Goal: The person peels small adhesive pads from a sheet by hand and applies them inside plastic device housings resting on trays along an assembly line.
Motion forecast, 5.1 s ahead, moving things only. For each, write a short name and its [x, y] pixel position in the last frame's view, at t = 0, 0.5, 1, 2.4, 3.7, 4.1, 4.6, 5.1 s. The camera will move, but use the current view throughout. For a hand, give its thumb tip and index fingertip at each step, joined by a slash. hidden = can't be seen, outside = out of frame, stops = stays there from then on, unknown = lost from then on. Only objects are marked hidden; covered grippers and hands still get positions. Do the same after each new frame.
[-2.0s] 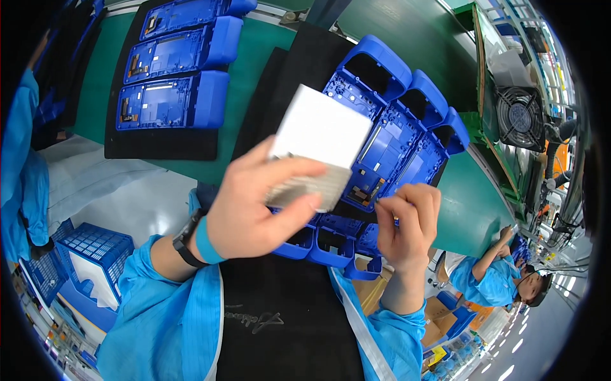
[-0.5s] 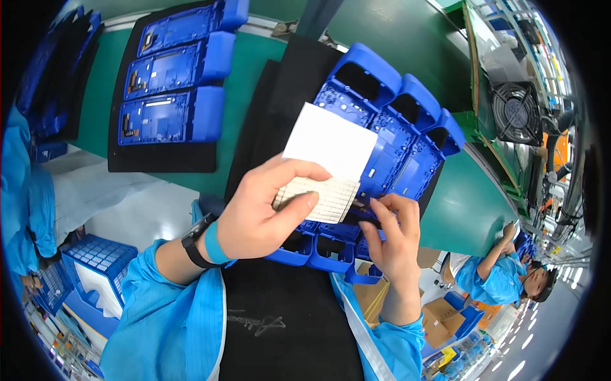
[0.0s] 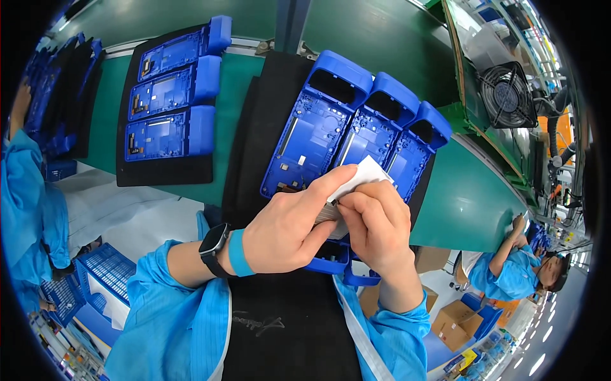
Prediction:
white sheet of adhesive pads: [355, 186] [342, 187] [262, 155] [241, 145] [385, 215] [437, 220] [423, 201] [344, 164]
black tray with three blue housings: [346, 138] [346, 138] [346, 138] [346, 138] [443, 198] [480, 218] [480, 215] [493, 215]
left hand: [328, 224]/[347, 162] [326, 209]/[333, 147] [254, 181]/[242, 133] [233, 169]/[226, 137] [368, 228]/[378, 204] [434, 218]/[434, 221] [415, 205]/[416, 197] [325, 188]/[335, 164]
right hand: [341, 207]/[346, 198] [372, 206]/[375, 207] [390, 194]/[392, 192] [397, 205]/[398, 203] [457, 236]/[465, 230] [453, 237]/[469, 231] [446, 259]/[457, 254] [481, 237]/[482, 237]

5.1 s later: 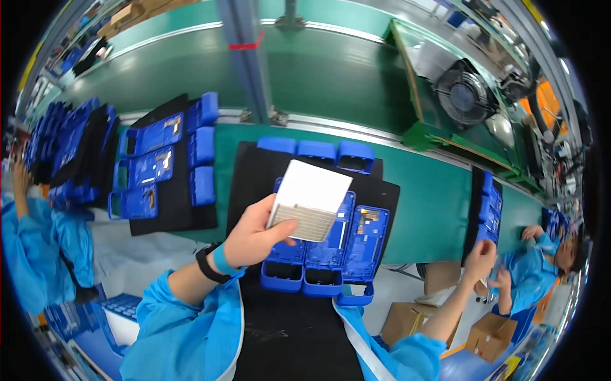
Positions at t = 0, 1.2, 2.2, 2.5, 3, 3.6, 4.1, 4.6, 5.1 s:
white sheet of adhesive pads: [309, 201] [220, 200] [221, 199] [223, 199] [236, 201] [264, 207] [295, 217] [280, 205] [252, 201]
black tray with three blue housings: [484, 215] hidden [437, 221] stops
left hand: [296, 222]/[304, 202] [217, 219]/[220, 208] [217, 219]/[220, 208] [219, 220]/[221, 209] [231, 223]/[234, 208] [258, 228]/[262, 215] [285, 239]/[286, 223] [272, 222]/[278, 215] [244, 220]/[248, 210]
right hand: [480, 240]/[481, 241] [303, 214]/[303, 213] [305, 194]/[307, 191] [309, 195]/[310, 195] [316, 204]/[317, 204] [317, 204]/[318, 202] [306, 223]/[302, 220] [328, 214]/[329, 217] [346, 204]/[347, 205]

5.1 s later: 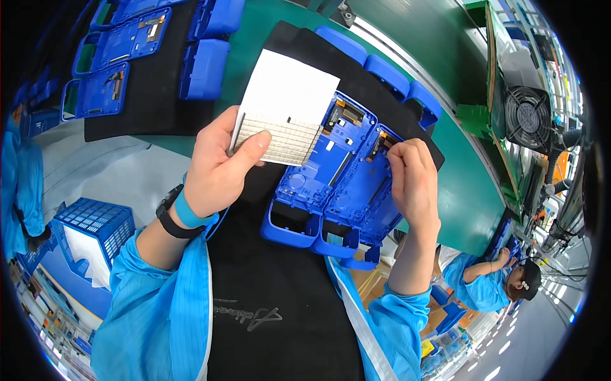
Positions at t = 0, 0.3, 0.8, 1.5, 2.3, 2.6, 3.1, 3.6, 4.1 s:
white sheet of adhesive pads: [284, 109] [285, 109] [286, 110] [285, 112] [298, 116] [304, 116] stops
left hand: [266, 135]/[272, 119] [267, 134]/[273, 118] [268, 135]/[273, 120] [267, 138]/[273, 122] [276, 144]/[285, 124] [280, 145]/[292, 122] [287, 149]/[296, 125] stops
right hand: [395, 154]/[396, 156] [391, 150]/[393, 150] [387, 150]/[391, 149] [397, 158]/[400, 161] [390, 167]/[394, 160] [372, 175]/[383, 150] [390, 152]/[392, 149] stops

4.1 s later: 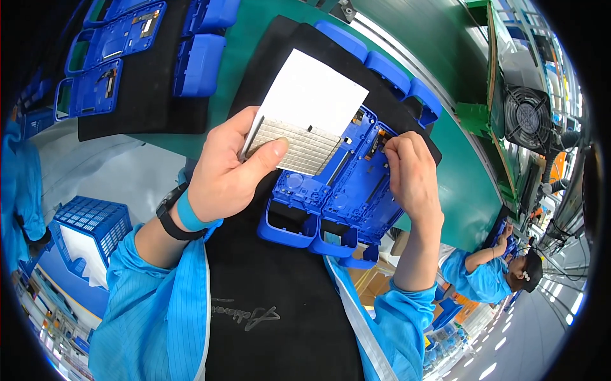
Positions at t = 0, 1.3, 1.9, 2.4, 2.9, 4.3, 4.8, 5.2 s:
white sheet of adhesive pads: [305, 113] [321, 125] [320, 124] [320, 123] [343, 134] [315, 124] [285, 121] [286, 121]
left hand: [284, 144]/[292, 121] [300, 155]/[309, 131] [299, 154]/[308, 131] [300, 153]/[309, 131] [321, 162]/[328, 143] [294, 153]/[301, 134] [265, 147]/[269, 127] [265, 147]/[269, 127]
right hand: [391, 150]/[393, 149] [389, 149]/[390, 148] [391, 150]/[392, 149] [390, 149]/[391, 147] [386, 152]/[390, 148] [414, 190]/[416, 195] [409, 182]/[412, 181] [406, 182]/[408, 180]

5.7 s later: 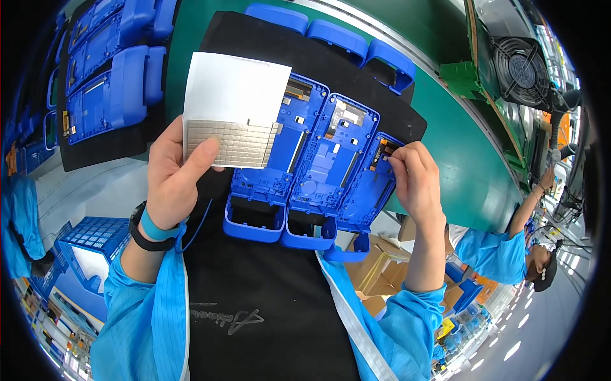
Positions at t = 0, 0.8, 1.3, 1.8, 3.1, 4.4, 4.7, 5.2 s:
white sheet of adhesive pads: [236, 111] [222, 108] [197, 123] [206, 133] hidden [227, 166] [406, 164] [370, 135]
black tray with three blue housings: [312, 143] [312, 143] [312, 143] [312, 143] [312, 143] [360, 162] [426, 205] [452, 197]
left hand: [213, 141]/[221, 119] [200, 136]/[207, 110] [180, 153]/[185, 122] [187, 168]/[192, 137] unknown
right hand: [395, 159]/[397, 158] [394, 170]/[397, 169] [406, 169]/[415, 165] [359, 123]/[361, 124] unknown

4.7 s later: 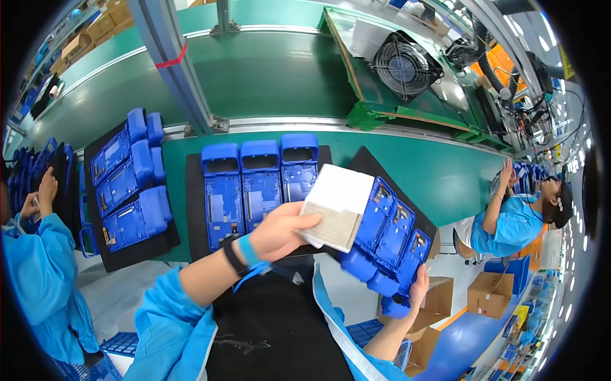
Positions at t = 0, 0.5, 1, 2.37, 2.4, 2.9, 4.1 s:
white sheet of adhesive pads: [336, 207] [303, 201] [288, 206] [195, 264] [195, 265] [194, 266] [203, 251]
black tray with three blue housings: [382, 227] [434, 207] [430, 197] stops
left hand: [316, 217]/[334, 210] [291, 216]/[301, 202] [274, 227]/[279, 215] [191, 284]/[192, 273] [191, 284]/[192, 274] [189, 283]/[190, 273] [201, 270]/[202, 257]
right hand: [424, 264]/[412, 257] [449, 244]/[440, 236] [380, 203]/[384, 196] [234, 220]/[235, 218] [234, 220]/[235, 219] [234, 220]/[236, 219] [248, 227]/[246, 224]

